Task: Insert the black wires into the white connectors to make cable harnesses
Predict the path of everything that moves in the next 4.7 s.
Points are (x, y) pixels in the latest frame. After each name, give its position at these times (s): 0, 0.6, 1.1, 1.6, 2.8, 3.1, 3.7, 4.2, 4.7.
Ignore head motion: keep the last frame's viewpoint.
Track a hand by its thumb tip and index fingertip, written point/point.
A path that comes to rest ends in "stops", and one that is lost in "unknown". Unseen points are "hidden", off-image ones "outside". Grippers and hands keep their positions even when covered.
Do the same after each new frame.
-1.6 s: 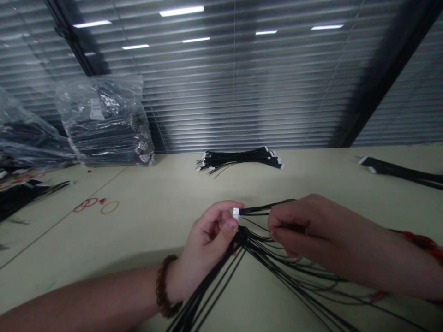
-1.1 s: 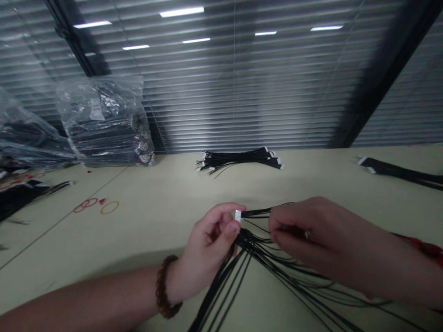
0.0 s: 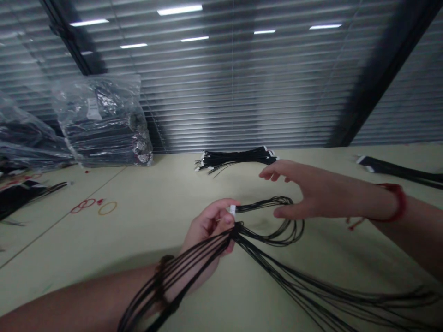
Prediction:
black wire harness with white connector: (237, 231) (244, 237) (241, 233) (242, 235) (245, 239) (237, 230) (245, 237) (243, 237) (240, 236)
left hand: (238, 213)/(239, 205) (240, 221)/(244, 211) (242, 219)/(242, 209) (238, 220)/(243, 210) (245, 224)/(248, 214) (243, 222)/(241, 205) (240, 219)/(244, 208) (240, 218)/(243, 208) (238, 219)/(240, 209)
right hand: (272, 211)/(264, 181) (259, 241)/(263, 249) (412, 118)/(362, 161) unknown

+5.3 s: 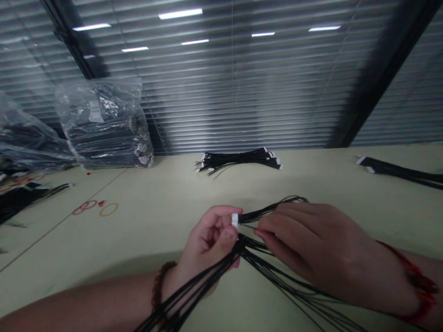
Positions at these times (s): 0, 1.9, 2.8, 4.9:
black wire harness with white connector: (240, 243) (242, 240) (248, 253) (247, 255)
left hand: (235, 226)/(242, 214) (234, 226)/(239, 214) (244, 236)/(249, 226) (239, 235)/(247, 223)
right hand: (266, 233)/(266, 238) (309, 177)/(316, 206) (263, 237)/(277, 252) (259, 265)/(285, 290)

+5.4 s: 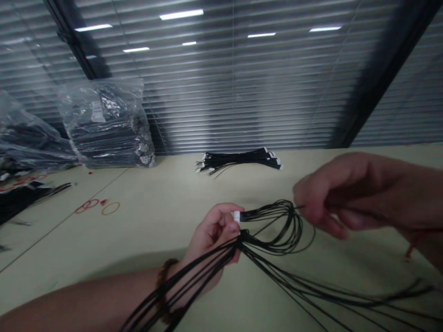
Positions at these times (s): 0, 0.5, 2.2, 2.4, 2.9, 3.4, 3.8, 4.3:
black wire harness with white connector: (243, 238) (241, 238) (246, 239) (246, 238) (242, 234) (241, 236) (247, 244) (249, 247)
left hand: (241, 219)/(244, 213) (237, 221)/(242, 213) (238, 223)/(242, 212) (238, 222)/(243, 212) (238, 219)/(241, 211) (235, 221)/(238, 211) (240, 229)/(245, 219) (245, 230)/(247, 222)
right hand: (315, 210)/(311, 227) (317, 196)/(316, 216) (266, 251)/(264, 263) (265, 242)/(271, 258) (322, 188)/(330, 242) unknown

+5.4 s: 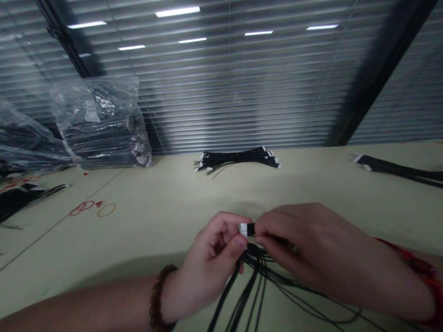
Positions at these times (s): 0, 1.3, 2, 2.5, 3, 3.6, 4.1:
black wire harness with white connector: (252, 253) (245, 244) (243, 236) (240, 244) (244, 245) (244, 246) (248, 250)
left hand: (247, 236)/(250, 227) (236, 229)/(242, 217) (239, 218)/(241, 211) (234, 226)/(239, 214) (237, 229)/(242, 216) (236, 229)/(241, 216) (242, 232)/(246, 223)
right hand: (266, 236)/(269, 244) (257, 252)/(282, 270) unknown

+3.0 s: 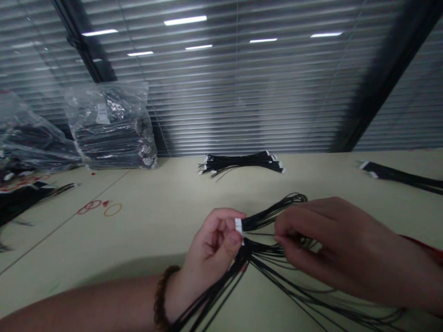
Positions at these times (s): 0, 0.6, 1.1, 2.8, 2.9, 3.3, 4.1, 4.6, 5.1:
black wire harness with white connector: (246, 247) (245, 247) (249, 252) (248, 244) (248, 245) (252, 253) (254, 257) (252, 245) (261, 252)
left hand: (239, 231)/(244, 219) (238, 231)/(243, 219) (244, 235)/(248, 226) (238, 228)/(241, 219) (240, 230)/(241, 220) (246, 239)/(249, 227) (246, 244)/(252, 231) (245, 230)/(245, 221) (262, 245)/(270, 243)
right hand: (285, 237)/(288, 246) (285, 239)/(293, 252) (263, 237)/(264, 244) unknown

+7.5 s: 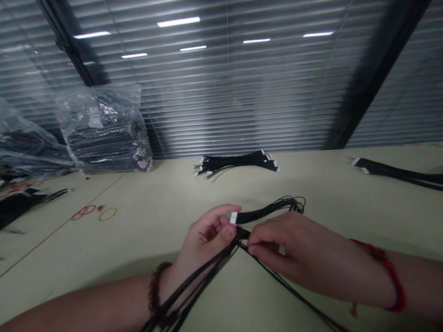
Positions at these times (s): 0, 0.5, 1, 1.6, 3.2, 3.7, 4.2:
black wire harness with white connector: (241, 235) (236, 237) (238, 240) (238, 245) (244, 245) (247, 250) (242, 242)
left hand: (237, 224)/(239, 209) (239, 228)/(238, 211) (233, 231)/(236, 211) (233, 237)/(234, 218) (241, 230)/(237, 222) (245, 237)/(241, 225) (243, 230)/(237, 220)
right hand: (257, 242)/(268, 258) (316, 189)/(318, 219) (304, 222)/(307, 231) (272, 241)/(277, 256) (262, 256)/(260, 266) (267, 252)/(262, 262) unknown

